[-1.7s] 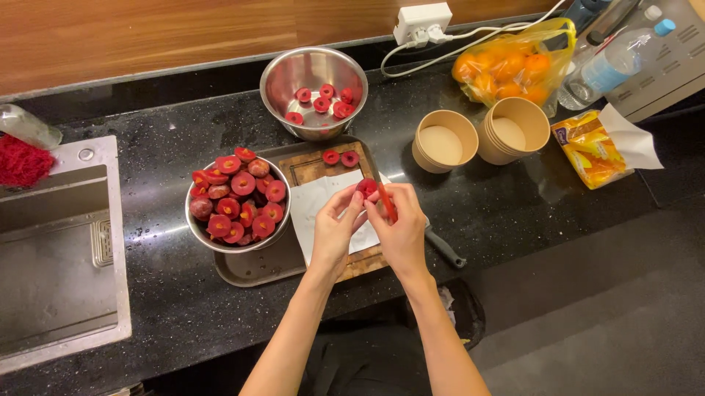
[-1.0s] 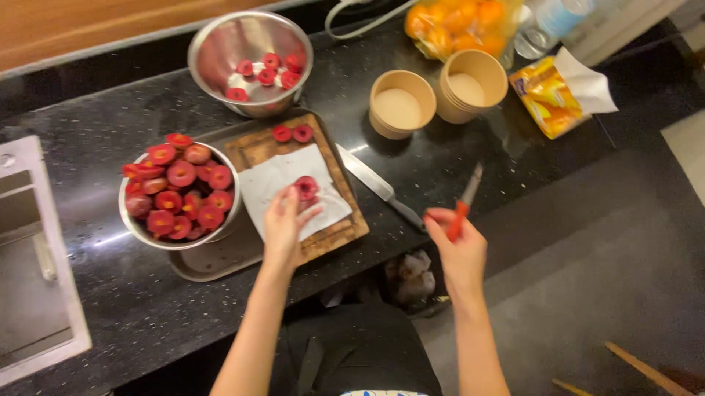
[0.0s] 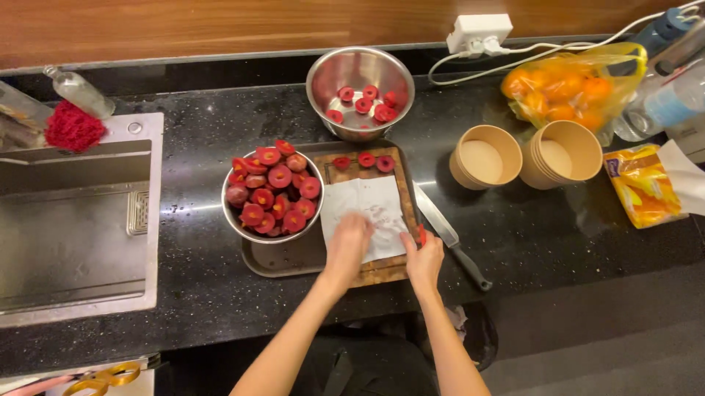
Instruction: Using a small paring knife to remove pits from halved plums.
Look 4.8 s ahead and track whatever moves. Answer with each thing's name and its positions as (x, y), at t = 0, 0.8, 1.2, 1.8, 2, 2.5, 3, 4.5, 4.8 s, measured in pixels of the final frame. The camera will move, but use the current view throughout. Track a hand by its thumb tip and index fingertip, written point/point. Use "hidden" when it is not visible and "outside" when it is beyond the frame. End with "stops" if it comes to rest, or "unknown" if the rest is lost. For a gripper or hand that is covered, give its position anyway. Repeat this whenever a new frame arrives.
red-handled paring knife: (420, 231) (467, 225) (411, 220) (429, 202) (396, 210) (411, 214) (414, 239) (393, 238) (393, 237)
white paper towel: (365, 217) (380, 242) (365, 240) (366, 228) (360, 228) (373, 224) stops
red plum half: hidden hidden hidden hidden hidden (259, 217) (377, 224) stops
left hand: (370, 231)/(363, 221) (360, 234)/(369, 230) (337, 237)/(342, 226) (366, 242)/(370, 225) (359, 242)/(369, 224) (274, 220)/(249, 203) (382, 236)/(376, 214) stops
right hand: (406, 233)/(418, 227) (441, 224)/(435, 214) (391, 234)/(391, 229) (411, 214)/(421, 205) (393, 223)/(398, 214) (408, 222)/(411, 212) (423, 246)/(420, 248) (395, 240)/(400, 246) (396, 237)/(402, 246)

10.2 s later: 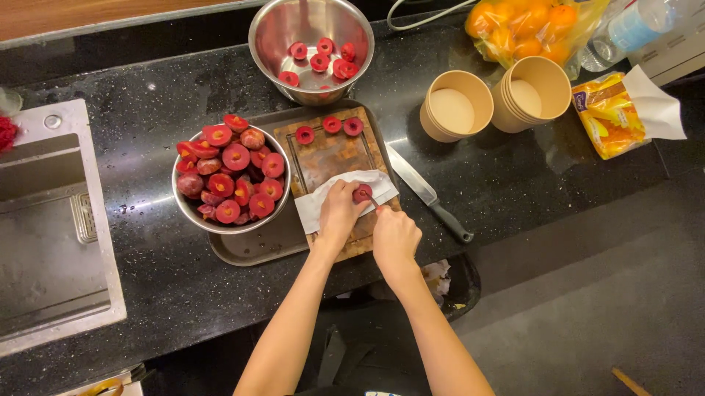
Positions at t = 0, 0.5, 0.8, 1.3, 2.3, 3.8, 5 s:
red-handled paring knife: (378, 207) (379, 206) (380, 206) (376, 205) (386, 200) (353, 184) (353, 184)
red plum half: (362, 192) (361, 193) (362, 192) (361, 195) (353, 192) (427, 210) (371, 196)
left hand: (367, 204)/(358, 185) (361, 208)/(364, 183) (363, 207)/(364, 182) (370, 208)/(356, 188) (363, 203)/(350, 185) (431, 233)/(432, 216) (369, 207)/(365, 186)
right hand: (381, 209)/(384, 217) (384, 213)/(384, 213) (382, 208)/(388, 215) (378, 201)/(386, 211) (386, 204)/(395, 213) (432, 206)/(415, 204) (380, 200)/(375, 186)

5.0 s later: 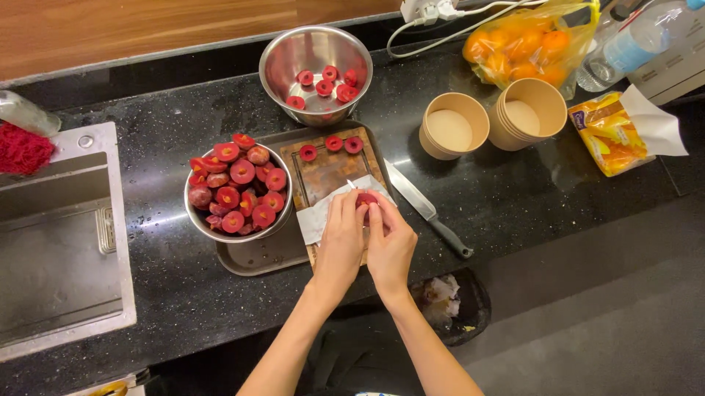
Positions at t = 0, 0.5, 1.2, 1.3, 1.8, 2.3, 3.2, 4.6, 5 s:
red-handled paring knife: (352, 187) (370, 207) (371, 225) (369, 224) (368, 223) (363, 219) (362, 217) (350, 177) (350, 177)
red plum half: (366, 200) (348, 207) (346, 208) (346, 207) (347, 207) (347, 206) (348, 207) (345, 209) (348, 193)
left hand: (364, 210)/(360, 191) (353, 210)/(339, 203) (351, 221)/(343, 200) (352, 221)/(342, 200) (352, 220)/(343, 200) (352, 219)/(343, 199) (355, 218)/(341, 204) (347, 218)/(345, 209) (347, 203)/(342, 197)
right hand: (374, 204)/(370, 191) (377, 219)/(382, 212) (376, 232)/(379, 219) (373, 232)/(377, 218) (372, 232)/(378, 218) (373, 229)/(374, 215) (365, 222)/(372, 233) (354, 206)/(358, 206) (355, 201)/(352, 193)

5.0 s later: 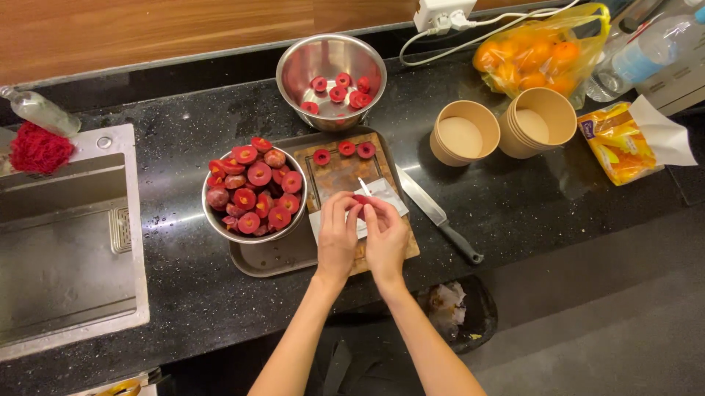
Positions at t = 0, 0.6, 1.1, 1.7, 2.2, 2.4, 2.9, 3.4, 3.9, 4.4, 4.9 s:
red plum half: (360, 200) (381, 193) (383, 193) (379, 186) (381, 207) (374, 211) (352, 191) (334, 199) (353, 186) (354, 176) (354, 176)
left hand: (360, 210)/(354, 203) (377, 207)/(373, 193) (385, 210)/(373, 196) (372, 199)/(365, 189) (366, 216)/(372, 201) (355, 217)/(360, 205) (349, 207)/(352, 188) (345, 211)/(338, 202) (348, 252)/(350, 253) (442, 287)/(447, 272) (295, 234)/(278, 212)
right hand: (366, 208)/(364, 200) (387, 200)/(387, 192) (388, 196)/(390, 193) (381, 185)/(384, 186) (381, 197)/(381, 196) (374, 199)/(374, 199) (367, 191)/(363, 188) (356, 204)/(357, 198) (361, 178)/(364, 180) (461, 279)/(444, 276) (456, 247)/(453, 242)

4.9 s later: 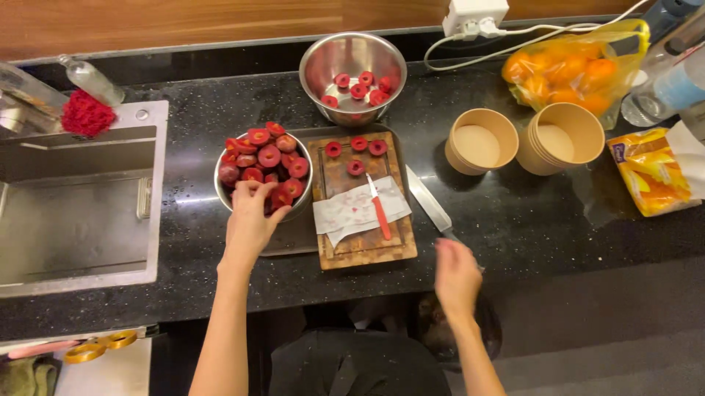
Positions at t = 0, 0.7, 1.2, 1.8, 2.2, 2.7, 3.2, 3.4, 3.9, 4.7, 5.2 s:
red-handled paring knife: (378, 205) (387, 208) (390, 221) (386, 221) (383, 219) (380, 216) (385, 215) (386, 215) (386, 215) (390, 217) (396, 216)
red plum half: (264, 198) (368, 209) (366, 204) (368, 203) (369, 204) (369, 204) (376, 202) (377, 201) (374, 203) (381, 206) (374, 206)
left hand: (285, 208)/(271, 184) (371, 219)/(367, 200) (371, 214)/(365, 193) (371, 214)/(368, 193) (372, 215)/(369, 194) (374, 213)/(366, 193) (376, 216)/(377, 197) (378, 213)/(375, 195) (369, 218)/(380, 189) (377, 220)/(382, 198) (382, 221)/(371, 197)
right hand: (445, 246)/(444, 241) (390, 222)/(403, 215) (394, 231)/(397, 227) (390, 233)/(395, 223) (388, 231)/(391, 225) (388, 226)/(390, 228) (391, 223)/(392, 228) (390, 221)/(393, 227) (392, 219)/(394, 226) (396, 227)/(398, 228) (398, 221)/(403, 227)

